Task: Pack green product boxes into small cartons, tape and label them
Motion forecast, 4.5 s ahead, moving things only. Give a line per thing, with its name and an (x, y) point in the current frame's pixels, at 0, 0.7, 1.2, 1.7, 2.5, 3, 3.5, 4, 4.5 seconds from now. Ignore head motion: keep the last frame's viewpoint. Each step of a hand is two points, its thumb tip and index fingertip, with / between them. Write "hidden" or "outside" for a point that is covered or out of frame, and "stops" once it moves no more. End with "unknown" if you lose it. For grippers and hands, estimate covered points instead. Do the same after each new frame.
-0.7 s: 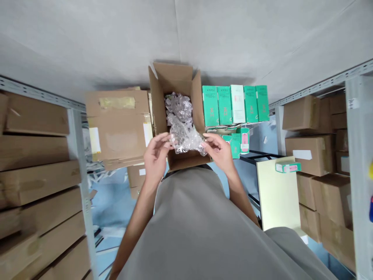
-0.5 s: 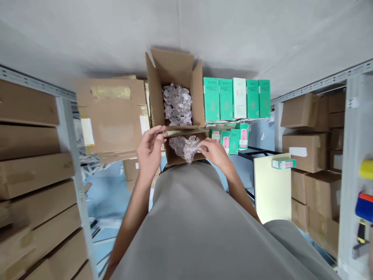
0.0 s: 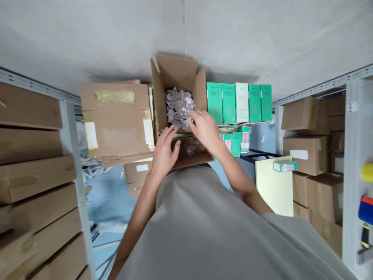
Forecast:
small brown carton: (190, 152) (190, 152) (190, 152) (190, 152) (189, 151) (187, 151) (211, 171) (280, 209) (289, 205)
piece of bubble wrap: (182, 109) (188, 104) (221, 136) (200, 153) (191, 147) (189, 149) (215, 166) (283, 208) (291, 205)
piece of bubble wrap: hidden (186, 110) (157, 121) (176, 95) (182, 109) (182, 109) (182, 109) hidden hidden
left hand: (180, 141)/(180, 130) (181, 143)/(174, 130) (163, 140)/(162, 135) (177, 117)/(161, 100) (179, 156)/(177, 150) (163, 158)/(162, 161) (181, 168)/(176, 170) (268, 193)/(261, 190) (288, 190)/(283, 189)
right hand: (188, 121)/(188, 118) (192, 120)/(190, 116) (221, 146)/(222, 140) (198, 153)/(197, 151) (203, 149)/(204, 149) (214, 151)/(212, 152) (242, 182)/(238, 183) (293, 231)/(284, 227) (291, 225)/(285, 222)

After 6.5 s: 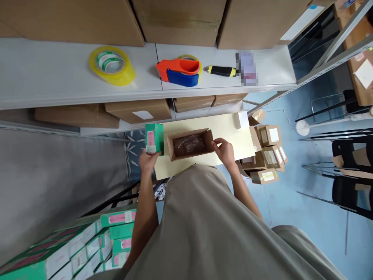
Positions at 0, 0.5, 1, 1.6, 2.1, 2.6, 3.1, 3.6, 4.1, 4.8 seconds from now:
small brown carton: (190, 145) (191, 144) (189, 144) (190, 144) (193, 156) (167, 232) outside outside outside outside
green product box with pink picture: (154, 138) (190, 146) (191, 144) (190, 149) (192, 157) (165, 237) outside outside outside outside
piece of bubble wrap: (190, 145) (190, 145) (190, 145) (190, 145) (190, 149) (148, 250) outside outside outside hidden
left hand: (161, 150)/(154, 149) (170, 157)/(175, 140) (177, 152)/(182, 139) (168, 152)/(167, 152) (170, 169)/(171, 171) (143, 279)/(147, 278) outside outside outside outside
right hand: (212, 142)/(212, 144) (209, 150)/(204, 129) (207, 147)/(201, 136) (212, 141)/(212, 142) (216, 149)/(215, 151) (189, 209)/(191, 207) outside outside outside unknown

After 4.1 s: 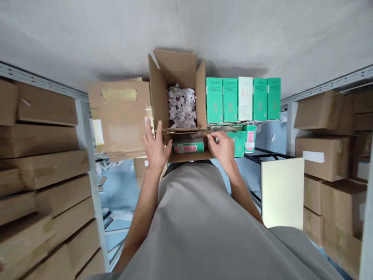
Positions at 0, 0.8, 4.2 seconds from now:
piece of bubble wrap: (183, 108) hidden (182, 147)
left hand: (170, 141)/(161, 124) (167, 144)/(173, 138) (166, 142)/(171, 134)

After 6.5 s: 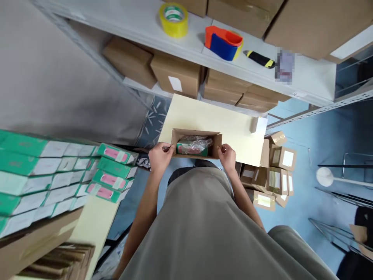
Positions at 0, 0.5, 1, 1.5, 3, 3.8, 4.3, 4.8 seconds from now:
small brown carton: (196, 144) (204, 130) (202, 133) (202, 133) (212, 130) stops
green product box with pink picture: (192, 147) (200, 133) (203, 134) (203, 134) hidden hidden hidden hidden
piece of bubble wrap: (196, 143) (204, 129) (205, 128) (205, 128) hidden hidden hidden hidden
orange and blue tape dispenser: (224, 43) (224, 43) (224, 43) (224, 43) (224, 43) (224, 43) (221, 41) (214, 85)
left hand: (172, 146)/(170, 148) (185, 127)/(183, 129) (193, 142)/(190, 137) (192, 144)/(190, 137) (196, 130)/(193, 126) (196, 131)/(195, 124) (211, 70)/(216, 64) (210, 105)/(208, 102)
right hand: (218, 147)/(219, 151) (223, 130)/(224, 134) (220, 131)/(222, 139) (213, 137)/(214, 143) (225, 129)/(227, 135) (227, 129)/(227, 128) (220, 49)/(224, 41) (213, 91)/(214, 91)

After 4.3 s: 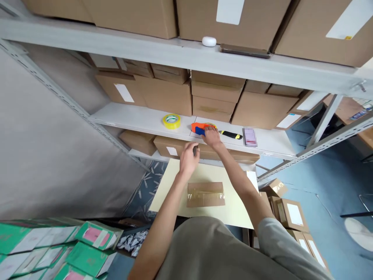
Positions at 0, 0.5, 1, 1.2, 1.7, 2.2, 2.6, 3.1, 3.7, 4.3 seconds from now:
orange and blue tape dispenser: (203, 129) (201, 157) (203, 186) (201, 191) (201, 201) (202, 205) (203, 202) (215, 195) (212, 190) (210, 190)
left hand: (197, 150)/(200, 145) (198, 174)/(197, 171) (197, 198)/(198, 196) (194, 193)/(194, 191) (194, 189)/(193, 189) (193, 192)/(191, 196) (193, 193)/(191, 196) (180, 190)/(179, 195) (182, 192)/(181, 196) (191, 192)/(190, 198)
right hand: (203, 134)/(205, 129) (200, 163)/(201, 161) (199, 194)/(197, 194) (199, 198)/(198, 199) (203, 212)/(206, 210) (205, 215)/(210, 212) (203, 208)/(208, 208) (215, 199)/(224, 201) (210, 193)/(220, 193) (209, 194)/(218, 194)

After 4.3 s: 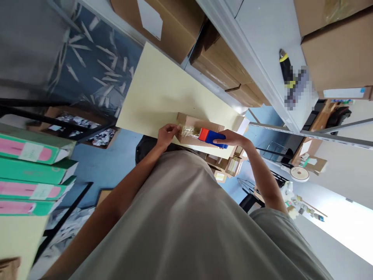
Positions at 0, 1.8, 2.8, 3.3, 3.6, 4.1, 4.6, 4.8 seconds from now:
small brown carton: (199, 131) (199, 130) (181, 119) (183, 118) (183, 119) (188, 107) (187, 114) (187, 114)
orange and blue tape dispenser: (213, 138) (227, 139) (211, 133) stops
left hand: (181, 126)/(177, 129) (185, 128)/(184, 126) (162, 108)/(159, 106) (178, 116)/(162, 108) (170, 112)/(163, 110) (158, 114)/(157, 109) (165, 131)/(158, 123) (179, 134)/(172, 129)
right hand: (212, 143)/(219, 143) (227, 142)/(229, 141) (207, 136)/(208, 136) unknown

